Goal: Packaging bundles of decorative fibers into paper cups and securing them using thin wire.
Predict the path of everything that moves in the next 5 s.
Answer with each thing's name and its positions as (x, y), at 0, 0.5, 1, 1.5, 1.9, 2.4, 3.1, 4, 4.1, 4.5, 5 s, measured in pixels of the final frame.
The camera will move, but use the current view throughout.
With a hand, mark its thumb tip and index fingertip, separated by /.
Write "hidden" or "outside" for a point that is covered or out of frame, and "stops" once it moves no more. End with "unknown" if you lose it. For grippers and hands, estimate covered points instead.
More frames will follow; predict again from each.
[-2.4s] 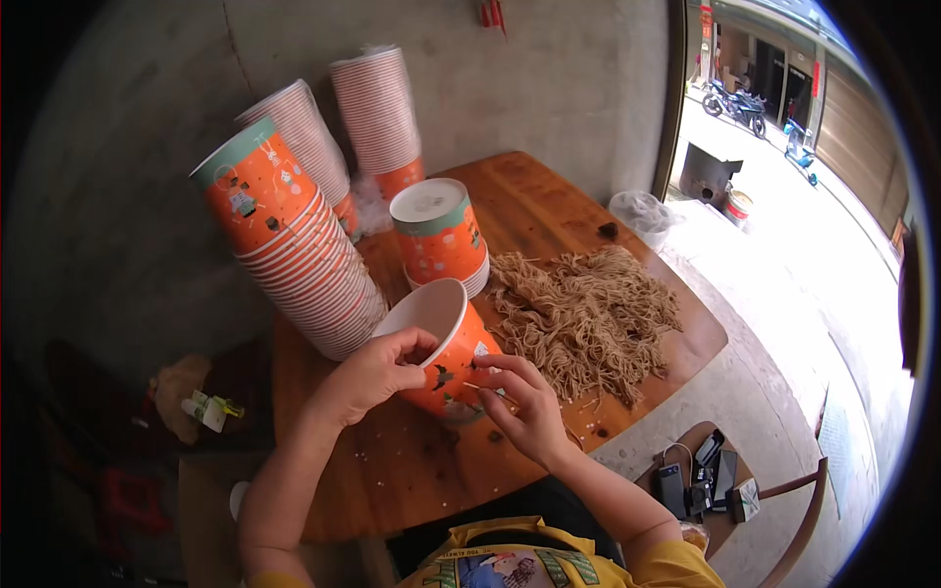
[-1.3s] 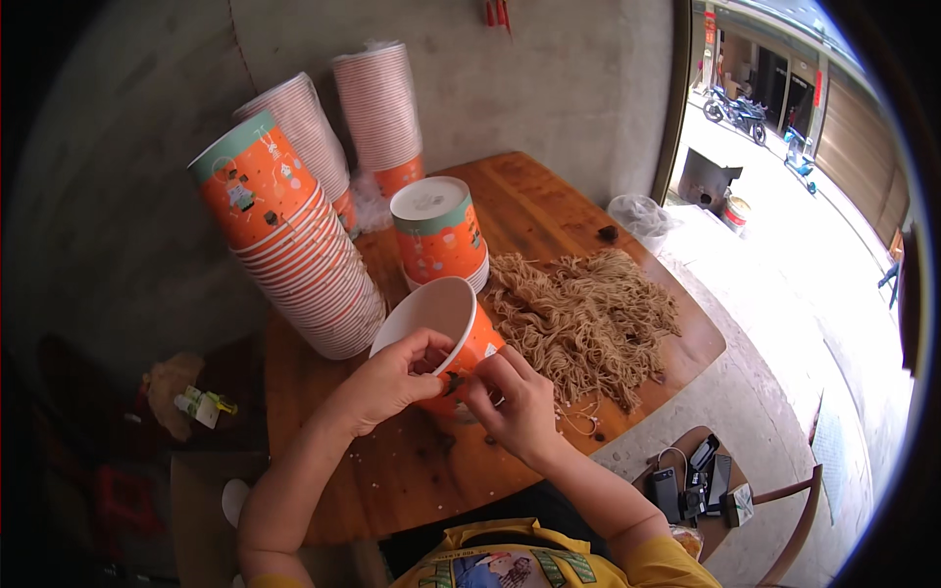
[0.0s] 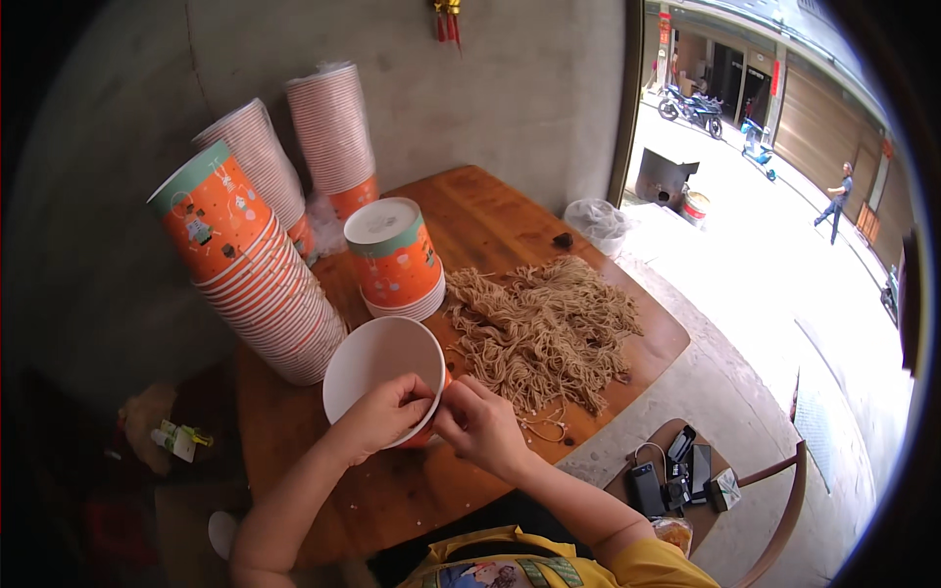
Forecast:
strand of brown twine: (441, 400) (447, 388) (443, 380) (452, 375) (461, 384) (469, 367) (464, 388) stops
left hand: (432, 401)/(434, 402) (418, 359)/(422, 365) (447, 377)/(448, 379) (454, 392)/(466, 394) (451, 384)/(460, 386) (453, 381)/(454, 380) (450, 380)/(456, 378) (447, 384)/(448, 364) (446, 386)/(449, 366) (443, 389)/(444, 376) (444, 385)/(440, 379)
right hand: (440, 409)/(444, 403) (470, 404)/(478, 400) (446, 381)/(445, 388) (459, 344)/(449, 360) (469, 390)/(481, 379) (468, 388)/(479, 381) (457, 403)/(462, 400) (462, 389)/(467, 383) stops

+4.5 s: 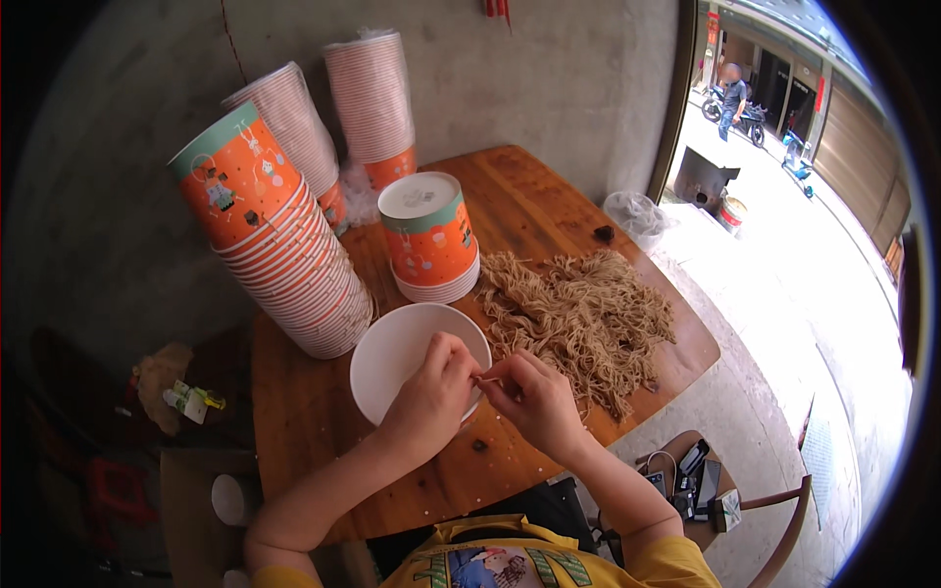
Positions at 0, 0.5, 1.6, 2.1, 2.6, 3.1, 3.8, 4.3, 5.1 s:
strand of brown twine: (485, 379) (486, 382) (484, 380) (494, 379) (492, 385) (489, 391) (501, 394) (501, 394) (423, 390)
left hand: (469, 383)/(473, 369) (471, 379)/(468, 372) (484, 385)/(473, 354) (487, 390)/(483, 356) (480, 388)/(475, 352) (480, 386)/(478, 354) (477, 387)/(481, 365) (477, 390)/(476, 371) (431, 428)/(424, 416)
right hand: (485, 385)/(492, 378) (486, 385)/(494, 378) (500, 387)/(498, 379) (502, 378)/(500, 374) (507, 386)/(505, 383) (493, 395)/(501, 383) (514, 408)/(519, 394) (518, 398)/(526, 392) (439, 361)/(439, 366)

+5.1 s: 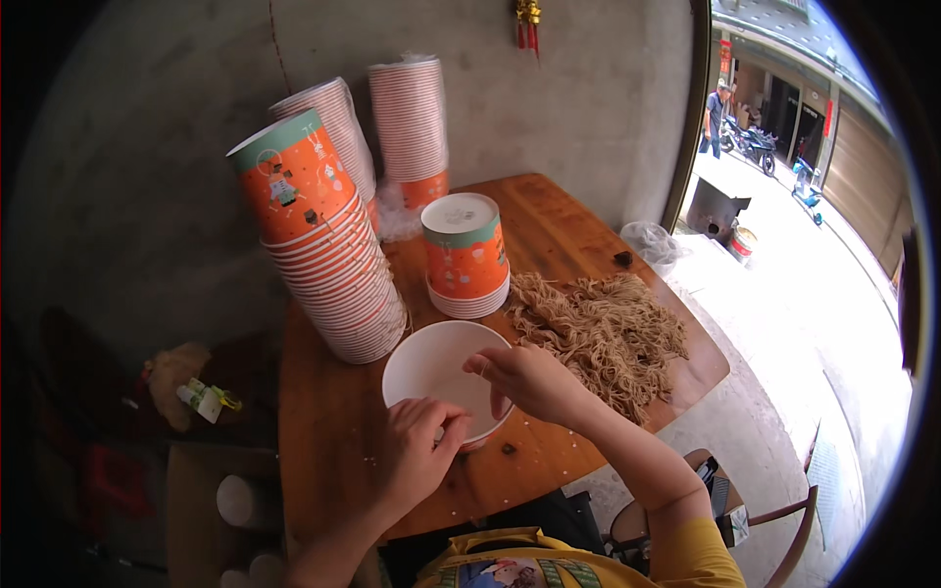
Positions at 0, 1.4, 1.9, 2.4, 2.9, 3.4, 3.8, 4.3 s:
orange paper cup: (448, 385) (453, 389) (423, 410) (422, 406) (421, 404) (435, 393) (442, 391) (442, 391)
strand of brown twine: (462, 391) (432, 369) (462, 361) (452, 359) (469, 376) (505, 366) (502, 338) (520, 405)
left hand: (468, 428)/(462, 415) (385, 428)/(395, 420) (456, 475)/(452, 439) (398, 434)/(402, 415) (425, 443)/(435, 425) (458, 450)/(460, 432) (502, 447)/(489, 407) (496, 426)/(496, 420)
right hand: (479, 364)/(476, 371) (563, 283)/(555, 286) (563, 346)/(550, 349) (482, 417)/(479, 413) (467, 444)/(450, 420) (531, 380)/(514, 371) (551, 361)/(537, 349) (542, 402)/(540, 376)

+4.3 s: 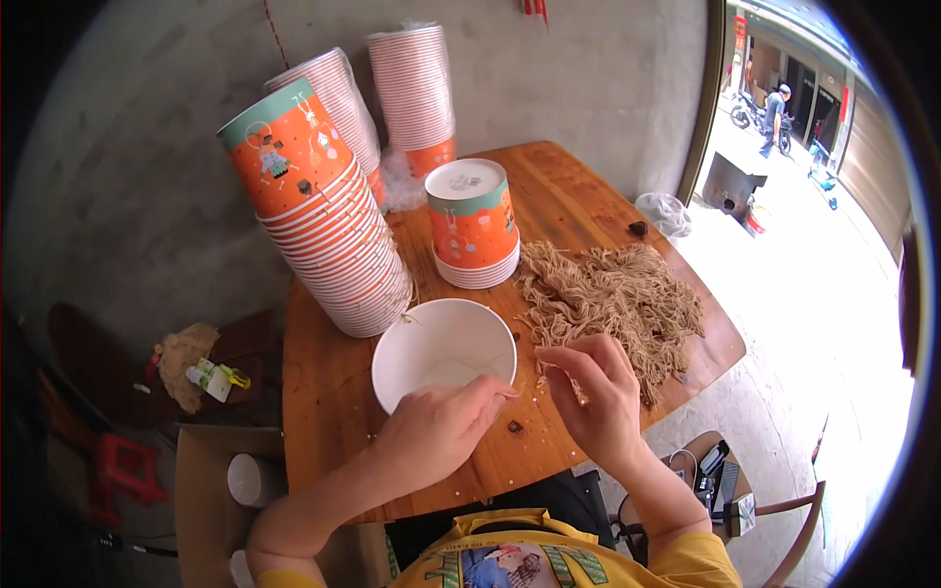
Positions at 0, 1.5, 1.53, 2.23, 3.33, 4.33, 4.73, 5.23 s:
strand of brown twine: (526, 382) (479, 341) (478, 340) (495, 341) (481, 344) (482, 320) (445, 324) (479, 322)
left hand: (500, 404)/(500, 397) (457, 409)/(465, 377) (456, 408)/(465, 375) (469, 406)/(477, 371) (473, 364)/(468, 362) (485, 358)/(488, 359) (499, 353)/(502, 353) (506, 357)/(504, 357)
right hand: (550, 378)/(548, 351) (494, 401)/(503, 397) (492, 400)/(502, 395) (489, 398)/(496, 393) (505, 375)/(510, 358) (527, 372)/(510, 345) (511, 343)/(496, 333) (511, 315)/(498, 304)

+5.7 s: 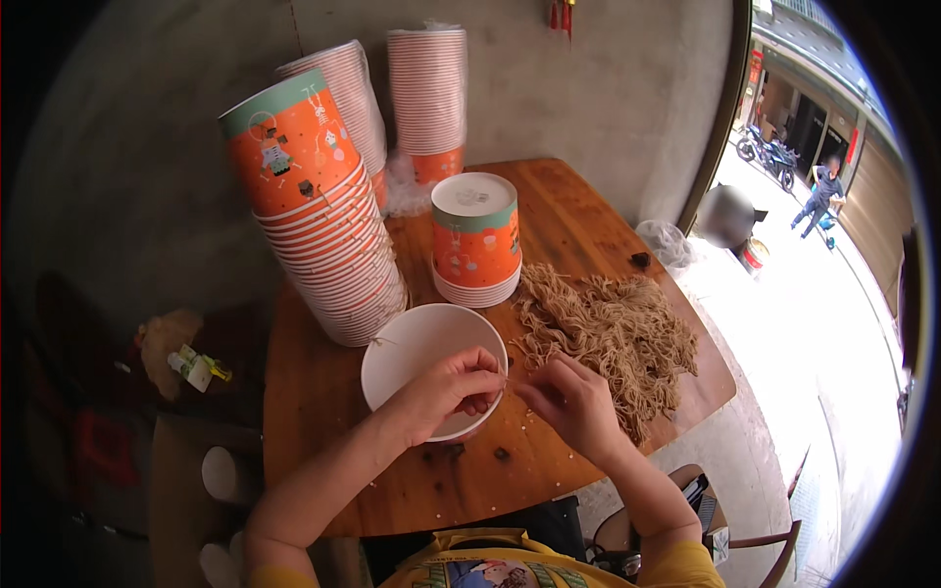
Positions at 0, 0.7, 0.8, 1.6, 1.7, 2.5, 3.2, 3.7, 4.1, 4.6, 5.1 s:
strand of brown twine: (507, 382) (417, 358) (416, 358) (503, 406) (503, 405) (501, 398) (504, 402) (499, 380) (506, 391) stops
left hand: (501, 379)/(499, 379) (500, 393)/(497, 375) (500, 395)/(498, 377) (499, 405)/(501, 372) (498, 405)/(502, 372) (496, 402)/(501, 370) (497, 404)/(496, 394) (502, 403)/(496, 397) (501, 402)/(496, 384) (506, 404)/(502, 376) (500, 412)/(497, 391)
right hand: (524, 392)/(537, 385) (522, 387)/(508, 362) (519, 390)/(505, 368) (527, 411)/(526, 400) (529, 409)/(527, 400) (515, 405)/(521, 395) (516, 407)/(523, 396) (515, 413)/(520, 400) (512, 413)/(518, 401) (518, 409)/(524, 397) (513, 410)/(518, 402)

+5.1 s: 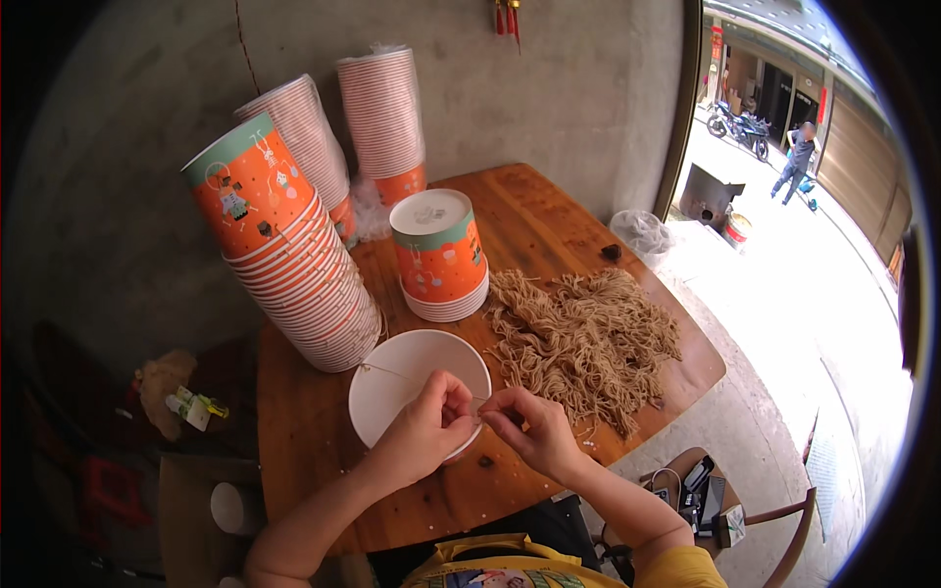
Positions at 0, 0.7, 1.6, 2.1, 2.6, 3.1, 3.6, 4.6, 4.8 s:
strand of brown twine: (479, 406) (481, 402) (484, 403) (471, 385) (473, 383) (478, 388) (474, 395) (423, 411) (434, 417)
left hand: (473, 421)/(468, 400) (476, 415)/(472, 416) (483, 419)/(477, 415) (474, 415)/(467, 409) (472, 413)/(467, 408) (467, 414)/(461, 410) (461, 415)/(455, 407) (430, 430)/(421, 430) (431, 447)/(420, 452)
right hand: (486, 418)/(490, 409) (496, 418)/(496, 409) (490, 425)/(496, 404) (503, 418)/(504, 406) (504, 421)/(512, 404) (511, 420)/(513, 409) (505, 429)/(501, 421) (441, 410)/(435, 404) (452, 392)/(449, 388)

